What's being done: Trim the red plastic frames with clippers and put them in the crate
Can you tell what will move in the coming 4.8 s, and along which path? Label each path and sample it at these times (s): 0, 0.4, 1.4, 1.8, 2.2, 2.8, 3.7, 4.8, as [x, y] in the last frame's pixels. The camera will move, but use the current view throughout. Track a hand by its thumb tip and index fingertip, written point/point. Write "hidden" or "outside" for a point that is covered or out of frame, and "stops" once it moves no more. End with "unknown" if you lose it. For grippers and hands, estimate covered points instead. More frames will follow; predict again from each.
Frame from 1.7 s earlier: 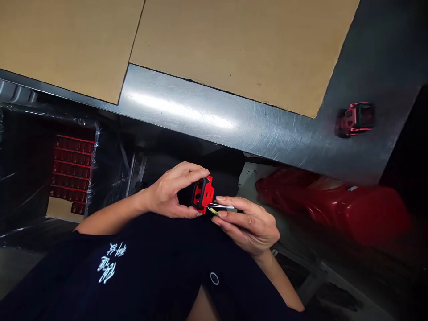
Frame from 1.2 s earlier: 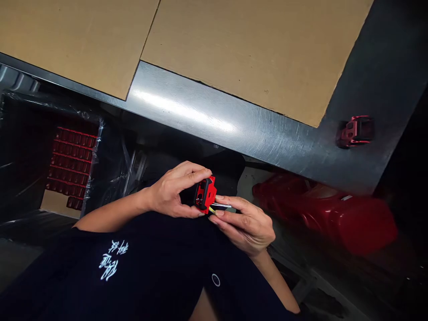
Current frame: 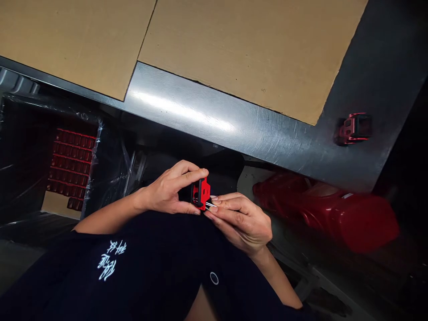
metal nail clippers: [212, 205] [240, 146] [240, 107] stops
red and black plastic frame: [201, 193] [184, 181] [191, 187] [191, 182] [191, 179] [197, 175] [208, 189] [59, 204]
left hand: [200, 217]/[211, 170] [189, 206]/[182, 163] [196, 208]/[190, 169] [194, 206]/[191, 159] [195, 203]/[191, 159] [193, 199]/[190, 157] [200, 194]/[205, 184] [62, 202]/[59, 204]
right hand: [209, 211]/[208, 212] [238, 150]/[243, 151] [198, 191]/[187, 183] [202, 193]/[190, 182] [198, 194]/[194, 179] [199, 189]/[203, 172] [222, 195]/[217, 183] unknown

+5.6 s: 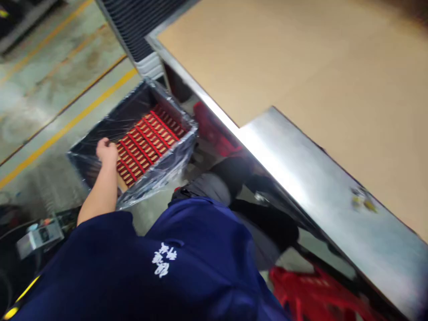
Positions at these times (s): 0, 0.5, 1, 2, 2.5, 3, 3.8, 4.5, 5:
red and black plastic frame: hidden [267, 209] [260, 227] [266, 231] [267, 234] [261, 230] [259, 233] [260, 235] [261, 232]
red and black plastic frame: hidden [261, 198] [244, 220] [246, 214] [244, 218] [240, 217] [236, 216] [239, 212] [240, 210]
left hand: [160, 154]/[160, 150] [336, 234]/[307, 206] [341, 252]/[315, 237] [309, 252]/[286, 231] [307, 267]/[286, 238] [290, 260]/[282, 236] [279, 247]/[302, 246] [290, 254]/[322, 241] [284, 249]/[322, 236]

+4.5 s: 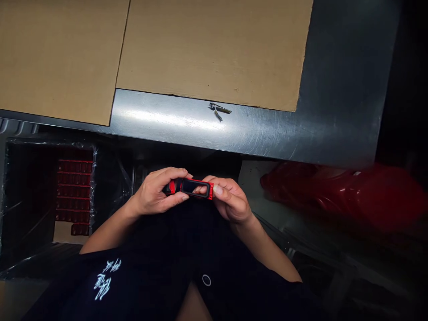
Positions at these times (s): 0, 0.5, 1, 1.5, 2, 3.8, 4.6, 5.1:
red and black plastic frame: [173, 187] [171, 186] [174, 186] [174, 185] [175, 185] [177, 172] [184, 180] [190, 182]
left hand: [188, 197]/[190, 174] [186, 196]/[188, 171] [186, 192]/[192, 177] [186, 190]/[193, 175] [187, 189]/[194, 173] [175, 176]/[174, 165] [187, 165]/[185, 162] [188, 170]/[190, 166]
right hand: [213, 188]/[200, 191] [202, 195]/[198, 190] [193, 202]/[197, 194] [196, 201]/[198, 192] [200, 197]/[199, 189] [193, 176]/[194, 179] [180, 194]/[187, 187] [184, 197]/[200, 194]

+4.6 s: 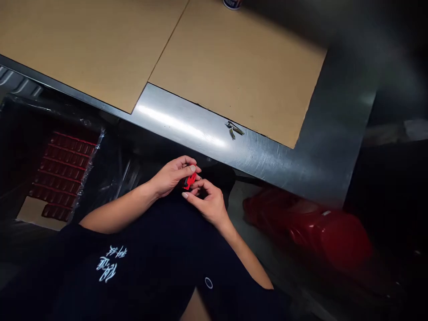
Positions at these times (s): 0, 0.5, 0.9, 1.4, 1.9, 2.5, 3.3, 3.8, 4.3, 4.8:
red and black plastic frame: [191, 182] [200, 186] [197, 189] [197, 193] [195, 194] [197, 193] [200, 198] [197, 188] stops
left hand: [200, 169]/[195, 166] [204, 173]/[202, 170] [189, 189]/[204, 174] [190, 207]/[205, 177] [193, 213]/[207, 179] [190, 207]/[206, 174] [188, 200]/[215, 173] [186, 192]/[203, 162] [190, 193]/[203, 167] [196, 210]/[205, 167]
right hand: [183, 195]/[190, 190] [191, 198]/[205, 198] [190, 202]/[200, 189] [193, 202]/[199, 188] [190, 202]/[195, 189] [213, 210]/[201, 196] [203, 206]/[198, 206] [197, 205]/[195, 204] [192, 204]/[191, 201] [192, 203]/[191, 199]

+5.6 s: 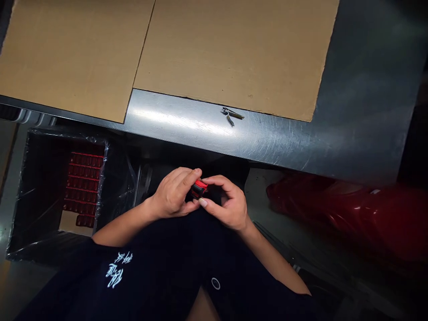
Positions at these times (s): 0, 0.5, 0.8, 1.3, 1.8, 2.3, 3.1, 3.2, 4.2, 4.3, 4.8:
metal nail clippers: [231, 115] [231, 115] [231, 115] [231, 115] [231, 115] [250, 127] [217, 209] [215, 210] [212, 210] [211, 210] [207, 210]
red and black plastic frame: [199, 187] [204, 190] [201, 190] [196, 185] [183, 181] [193, 186] [201, 198] [200, 199] stops
left hand: [203, 198]/[204, 170] [208, 207]/[196, 168] [209, 215]/[195, 160] [193, 198]/[201, 166] [187, 204]/[184, 163] [197, 208]/[193, 165] [203, 217]/[208, 177] [202, 217]/[207, 177] [201, 226]/[207, 179] stops
right hand: [199, 198]/[202, 183] [208, 193]/[201, 184] [207, 188]/[200, 188] [196, 197]/[196, 192] [225, 137]/[230, 122] [250, 132]/[250, 126] [214, 216]/[211, 217] [212, 217]/[211, 218] [210, 219]/[205, 217] stops

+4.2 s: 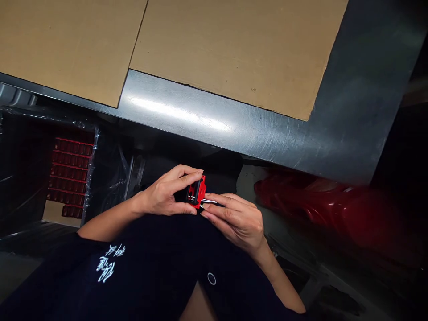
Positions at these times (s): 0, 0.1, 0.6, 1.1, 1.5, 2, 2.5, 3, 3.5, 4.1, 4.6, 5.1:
metal nail clippers: [209, 202] [209, 203] [205, 203] [220, 176] [231, 124] [233, 116] stops
red and black plastic frame: [196, 191] [195, 191] [194, 191] [184, 179] [180, 182] [184, 183] [192, 187] [193, 197] [192, 199] [193, 200] stops
left hand: [196, 218]/[206, 172] [195, 217]/[205, 172] [195, 217]/[203, 172] [187, 208]/[183, 168] [188, 208]/[174, 173] [190, 205]/[181, 172] [196, 208]/[193, 163] [194, 213]/[197, 190] [194, 214]/[197, 192] [193, 214]/[198, 191] [195, 214]/[200, 193] [195, 216]/[202, 192]
right hand: [206, 212]/[202, 210] [205, 213]/[201, 211] [205, 212]/[201, 211] [218, 185]/[223, 184] [228, 129]/[232, 130] [232, 124]/[237, 124] [196, 194]/[188, 192] [196, 191]/[196, 207] [202, 196]/[199, 209] [201, 196]/[204, 211] [199, 195]/[199, 209] [204, 200]/[202, 212]

